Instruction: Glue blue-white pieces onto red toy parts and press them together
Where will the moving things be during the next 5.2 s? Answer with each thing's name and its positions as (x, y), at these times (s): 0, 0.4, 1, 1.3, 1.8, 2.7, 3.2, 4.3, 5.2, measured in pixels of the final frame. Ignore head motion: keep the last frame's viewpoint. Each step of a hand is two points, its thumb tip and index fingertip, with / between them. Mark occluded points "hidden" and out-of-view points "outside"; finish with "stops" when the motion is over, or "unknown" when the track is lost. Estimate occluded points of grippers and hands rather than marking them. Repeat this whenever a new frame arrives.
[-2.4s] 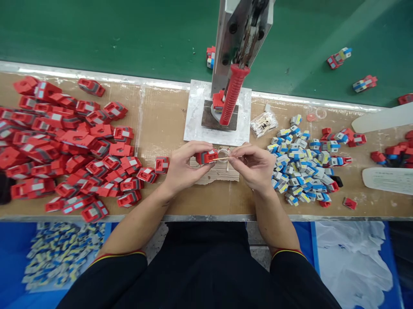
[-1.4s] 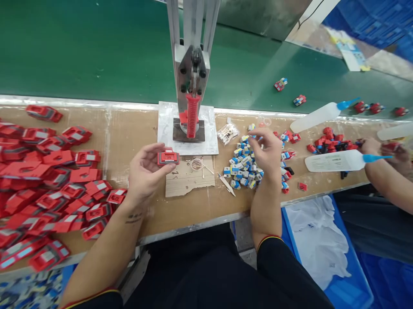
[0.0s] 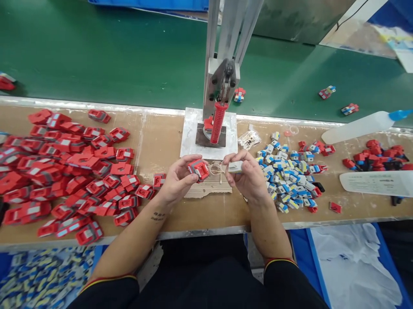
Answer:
red toy car part: (199, 170) (199, 169) (199, 167) (202, 167) (199, 170) (205, 179) (204, 178) hidden outside
blue-white toy piece: (236, 167) (231, 166) (212, 171) (212, 174) (207, 180) (207, 194) (204, 192) hidden outside
assembled red and blue-white toy: (208, 125) (208, 125) (208, 125) (208, 125) (208, 125) (208, 125) (208, 125) (217, 124) (331, 180)
red press lever: (218, 123) (218, 123) (218, 123) (218, 123) (218, 123) (218, 123) (218, 123) hidden outside
left hand: (199, 176)/(200, 158) (199, 176)/(200, 156) (203, 177)/(194, 158) (203, 177)/(198, 167) (211, 191)/(201, 162) (206, 207)/(205, 170) (208, 207)/(203, 171) unknown
right hand: (241, 163)/(234, 162) (232, 174)/(227, 161) (209, 178)/(209, 166) (205, 182)/(209, 169) (202, 187)/(209, 179) (207, 207)/(204, 167) (203, 204)/(202, 169) (212, 131)/(215, 114) (284, 164)/(264, 149)

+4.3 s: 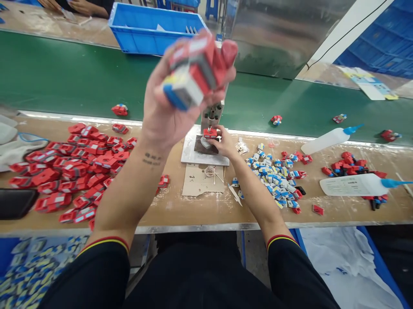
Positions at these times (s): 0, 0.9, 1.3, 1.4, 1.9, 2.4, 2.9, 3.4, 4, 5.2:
red toy car part: (196, 57) (224, 43) (160, 106) (162, 130) (186, 137) (207, 135) stops
blue-white toy piece: (183, 89) (205, 55) (162, 122) (167, 141) (188, 144) (208, 144) (209, 144) (209, 144) (210, 143) hidden
assembled red and blue-white toy: (210, 135) (268, 161) (263, 138) (253, 129) (281, 129) stops
red press lever: (226, 55) (221, 66) (224, 43) (224, 43) (224, 43) (225, 35) (216, 131) (213, 135) (210, 136) (210, 133)
left hand: (158, 101)/(208, 52) (196, 35)/(220, 27) (163, 141)/(146, 113) (166, 147)/(152, 126) (191, 147)/(185, 134) (205, 144)/(205, 131) (206, 143)/(209, 130) (206, 142)/(210, 129) (207, 143)/(209, 130) (139, 159)/(138, 157)
right hand: (207, 141)/(210, 129) (260, 163)/(247, 154) (264, 140)/(266, 133) (253, 131)/(256, 123) (251, 115)/(250, 103) (212, 49)/(217, 29) (216, 131)/(203, 114) (216, 134)/(207, 130) (200, 143)/(221, 138) (224, 159)/(228, 162)

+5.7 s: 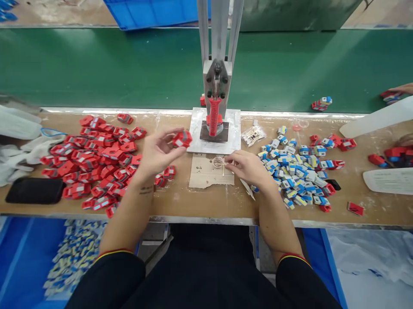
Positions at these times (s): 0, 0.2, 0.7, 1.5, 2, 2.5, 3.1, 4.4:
red toy car part: (182, 139) (196, 144) (191, 147) (205, 160) (209, 163) (207, 163) (198, 155) (206, 159)
thin glue swab: (226, 166) (221, 162) (222, 160) (221, 157) (216, 158) (219, 158) (219, 159) (216, 160)
left hand: (184, 147)/(180, 130) (200, 154)/(196, 136) (199, 155)/(193, 144) (211, 167)/(210, 155) (213, 171)/(214, 159) (212, 170)/(212, 158) (205, 161)/(204, 151) (210, 165)/(212, 157)
right hand: (225, 165)/(224, 164) (222, 160)/(219, 164) (224, 158)/(225, 159) (226, 153)/(235, 157) (219, 156)/(226, 159) (223, 155)/(229, 159) (223, 158)/(225, 162) (217, 158)/(223, 161)

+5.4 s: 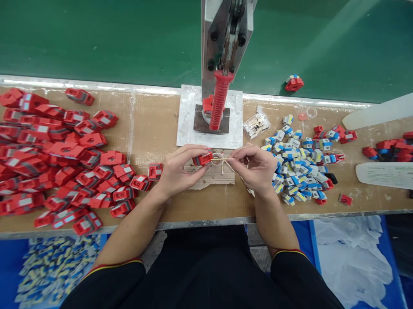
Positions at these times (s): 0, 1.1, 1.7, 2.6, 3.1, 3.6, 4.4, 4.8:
red toy car part: (203, 158) (192, 148) (201, 153) (203, 158) (207, 161) (220, 183) (206, 163) (213, 179)
blue-white toy piece: hidden hidden (229, 150) (213, 169) (214, 172) (226, 197) (207, 178) (200, 195)
thin glue swab: (221, 159) (228, 165) stops
left hand: (207, 163)/(211, 155) (197, 157)/(197, 141) (207, 164)/(206, 146) (202, 164)/(203, 158) (215, 180)/(211, 163) (224, 201)/(221, 176) (212, 190)/(212, 159) (206, 222)/(217, 172)
right hand: (225, 157)/(232, 162) (283, 132)/(274, 132) (229, 162)/(232, 143) (216, 157)/(218, 170) (224, 161)/(224, 176) (262, 185)/(216, 174) (243, 133)/(243, 125) (207, 115)/(207, 99)

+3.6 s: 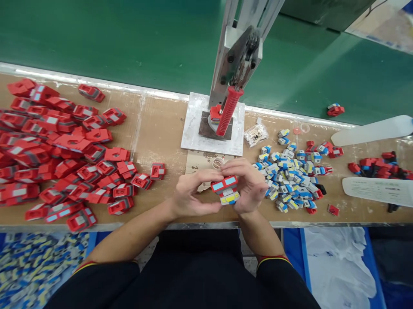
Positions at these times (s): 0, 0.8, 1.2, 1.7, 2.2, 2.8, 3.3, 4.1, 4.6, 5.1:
red toy car part: (216, 112) (216, 112) (215, 113) (259, 123) (315, 158) (301, 135) (277, 143) (254, 158) stops
blue-white toy piece: hidden hidden hidden hidden (293, 166) (288, 148) (271, 153) hidden hidden hidden
red toy car part: (224, 184) (214, 168) (229, 189) outside outside (184, 136) (196, 125) (217, 111) (220, 111) (221, 113)
blue-white toy piece: (229, 197) (213, 183) (216, 205) outside (256, 23) (184, 156) (200, 138) (218, 124) stops
red press lever: (229, 111) (229, 111) (229, 111) hidden hidden hidden hidden hidden (261, 113) (242, 124)
left hand: (226, 202)/(225, 177) (215, 190)/(218, 161) (216, 215)/(224, 172) unknown
right hand: (264, 186)/(221, 176) (247, 141)/(247, 134) (212, 122)/(214, 108) (243, 121)/(244, 116) (324, 179)/(288, 136) (324, 132)/(289, 126) (274, 151)/(269, 136) outside (248, 94)/(227, 74) (256, 116)/(260, 103)

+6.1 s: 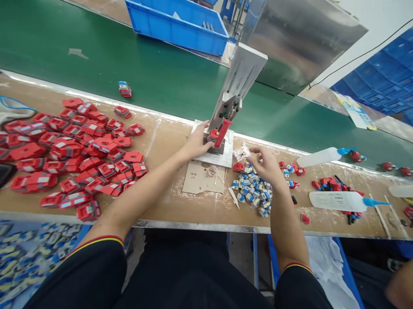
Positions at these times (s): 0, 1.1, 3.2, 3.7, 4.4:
red toy car part: (239, 167) (222, 197) (260, 231) (255, 215) (253, 214)
blue-white toy piece: hidden (223, 207) hidden hidden (266, 222)
left hand: (210, 142)/(210, 123) (223, 218)/(225, 188) (270, 233)/(283, 217) (267, 215)/(273, 204) (267, 233)/(268, 206)
right hand: (243, 157)/(244, 152) (223, 219)/(225, 189) unknown

